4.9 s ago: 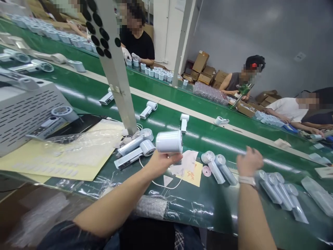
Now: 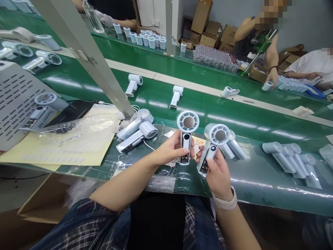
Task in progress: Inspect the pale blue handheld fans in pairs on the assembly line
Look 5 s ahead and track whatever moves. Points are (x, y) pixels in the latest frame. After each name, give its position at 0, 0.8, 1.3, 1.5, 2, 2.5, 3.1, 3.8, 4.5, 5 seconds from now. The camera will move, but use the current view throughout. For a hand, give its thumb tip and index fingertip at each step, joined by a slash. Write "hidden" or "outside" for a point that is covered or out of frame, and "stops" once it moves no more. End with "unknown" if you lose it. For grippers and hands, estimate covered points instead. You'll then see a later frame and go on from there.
pale blue handheld fan: (186, 135) (180, 129) (188, 135) (187, 134) (192, 140) (189, 145) (193, 142) (198, 148) (169, 160) (103, 187)
pale blue handheld fan: (214, 144) (209, 148) (209, 148) (209, 147) (212, 147) (213, 150) (216, 150) (219, 154) (245, 153) (317, 241)
left hand: (190, 151)/(191, 138) (186, 140)/(184, 133) (192, 146)/(191, 137) (192, 146)/(191, 137) (183, 137)/(185, 135) (187, 153)/(194, 145) (190, 148)/(193, 138) (193, 158)/(195, 142) unknown
right hand: (210, 156)/(206, 146) (207, 156)/(203, 149) (206, 154)/(203, 147) (206, 153)/(204, 146) (219, 146)/(202, 144) (219, 147)/(208, 146) (224, 150)/(215, 144) (211, 159)/(215, 143) (261, 196)/(267, 162) outside/(263, 176)

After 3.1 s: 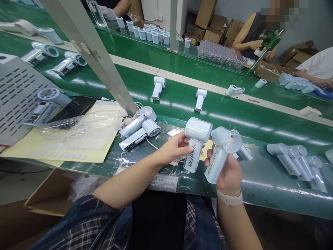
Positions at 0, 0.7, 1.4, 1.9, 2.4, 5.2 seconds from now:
pale blue handheld fan: (196, 141) (200, 147) (170, 160) (108, 185) (143, 156) (266, 151)
pale blue handheld fan: (222, 151) (224, 154) (248, 152) (313, 237) hidden (280, 155)
left hand: (195, 148)/(197, 138) (198, 158)/(199, 142) unknown
right hand: (230, 151)/(220, 145) (216, 160)/(220, 144) (271, 203)/(278, 167) outside/(271, 180) unknown

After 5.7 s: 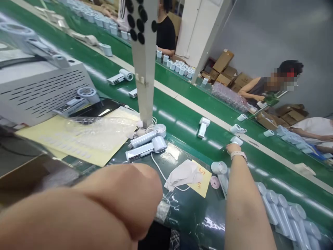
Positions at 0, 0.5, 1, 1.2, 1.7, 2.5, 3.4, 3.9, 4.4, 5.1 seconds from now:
pale blue handheld fan: (211, 134) (200, 126) (186, 153) (186, 156) (178, 144) (172, 143) (179, 143) (191, 165) (182, 191) (183, 162)
pale blue handheld fan: (203, 127) (209, 126) (197, 157) (199, 160) (191, 145) (186, 144) (190, 146) (202, 173) (196, 197) (199, 159)
white wiping cloth: (183, 174) (183, 174) (183, 174) (183, 174) (183, 174) (183, 174) (183, 174) (221, 163) (204, 178) (183, 171)
white charging cable: (162, 175) (162, 175) (162, 175) (180, 188) (173, 194) (169, 192) (177, 195) stops

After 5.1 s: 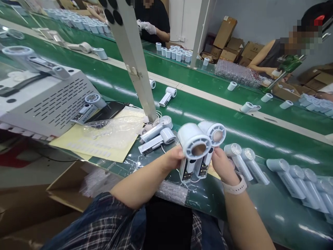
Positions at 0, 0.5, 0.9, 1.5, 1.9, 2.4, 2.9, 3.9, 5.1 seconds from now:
pale blue handheld fan: (193, 148) (198, 136) (206, 147) (209, 150) (206, 146) (209, 152) (207, 149) (196, 139) (208, 155)
pale blue handheld fan: (210, 144) (239, 159) (236, 162) (235, 162) (231, 163) (238, 166) (232, 160) (225, 159) (235, 173)
white wiping cloth: (194, 157) (182, 155) stops
left hand: (183, 146)/(197, 149) (198, 140)/(206, 145) (212, 166)/(210, 151) (213, 167)/(211, 155) (211, 157)/(208, 149) (214, 162)/(210, 155) (212, 157)/(211, 153) (196, 137)/(206, 139) (211, 159)/(211, 157)
right hand: (206, 145)/(200, 148) (221, 171)/(225, 157) (228, 174)/(227, 165) (228, 173)/(225, 165) (227, 170)/(223, 164) (238, 176)/(228, 163) (232, 166)/(225, 157) (216, 164)/(222, 157) (241, 169)/(228, 168)

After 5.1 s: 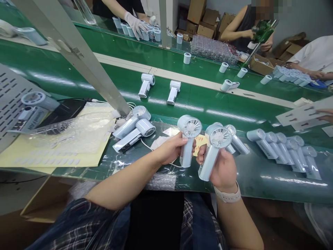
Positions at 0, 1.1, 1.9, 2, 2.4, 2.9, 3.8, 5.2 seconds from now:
pale blue handheld fan: (188, 138) (197, 141) (130, 177) (140, 129) (188, 188) (214, 209) (181, 193) (201, 199)
pale blue handheld fan: (215, 149) (218, 147) (257, 163) (265, 167) (227, 160) (222, 167) (177, 161) (200, 172)
white wiping cloth: (160, 143) (160, 143) (160, 143) (160, 143) (160, 143) (160, 143) (187, 142) (211, 170)
left hand: (190, 141)/(192, 139) (193, 149)/(192, 138) (152, 139)/(134, 110) (143, 137)/(125, 110) (189, 195)/(197, 171) (206, 200)/(225, 198) (174, 192)/(183, 179) (195, 191)/(208, 187)
right hand: (220, 144)/(209, 146) (222, 146)/(218, 138) unknown

